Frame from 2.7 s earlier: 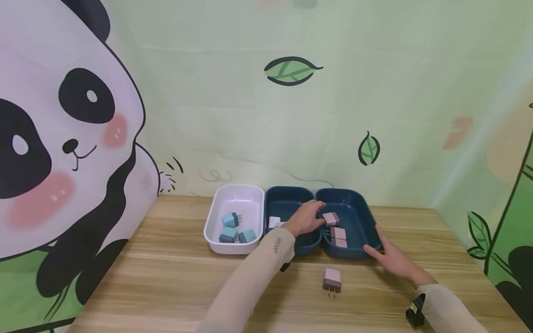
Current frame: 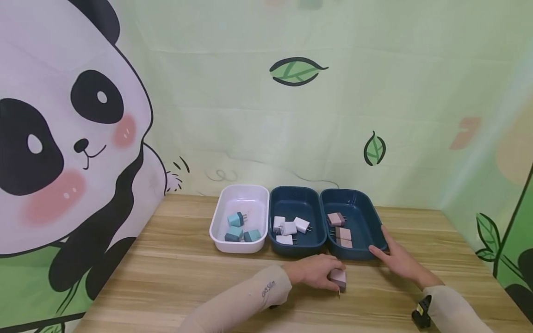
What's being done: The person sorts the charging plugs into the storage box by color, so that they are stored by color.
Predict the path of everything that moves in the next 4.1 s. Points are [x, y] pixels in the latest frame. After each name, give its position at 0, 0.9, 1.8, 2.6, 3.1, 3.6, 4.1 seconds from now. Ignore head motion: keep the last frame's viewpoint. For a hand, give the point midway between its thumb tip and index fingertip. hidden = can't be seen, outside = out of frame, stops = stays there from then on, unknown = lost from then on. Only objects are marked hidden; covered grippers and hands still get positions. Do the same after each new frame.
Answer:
pink and gray charging plug: [338, 278] [338, 279] [338, 275] [338, 258] [339, 246] [339, 241] [343, 235]
left hand: [334, 271] [334, 273] [334, 269] [335, 252] [336, 240] [337, 235] [337, 230]

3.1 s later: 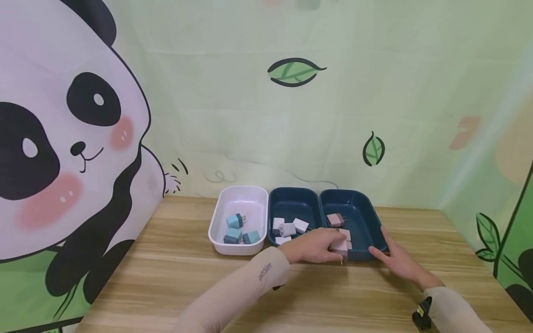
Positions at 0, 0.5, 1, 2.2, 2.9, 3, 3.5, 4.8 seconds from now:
pink and gray charging plug: [339, 247] [339, 242] [343, 236] [344, 231] [347, 230] [348, 230] [348, 230] [349, 235]
left hand: [336, 241] [336, 236] [337, 231] [340, 227] [343, 226] [343, 226] [344, 225] [334, 225]

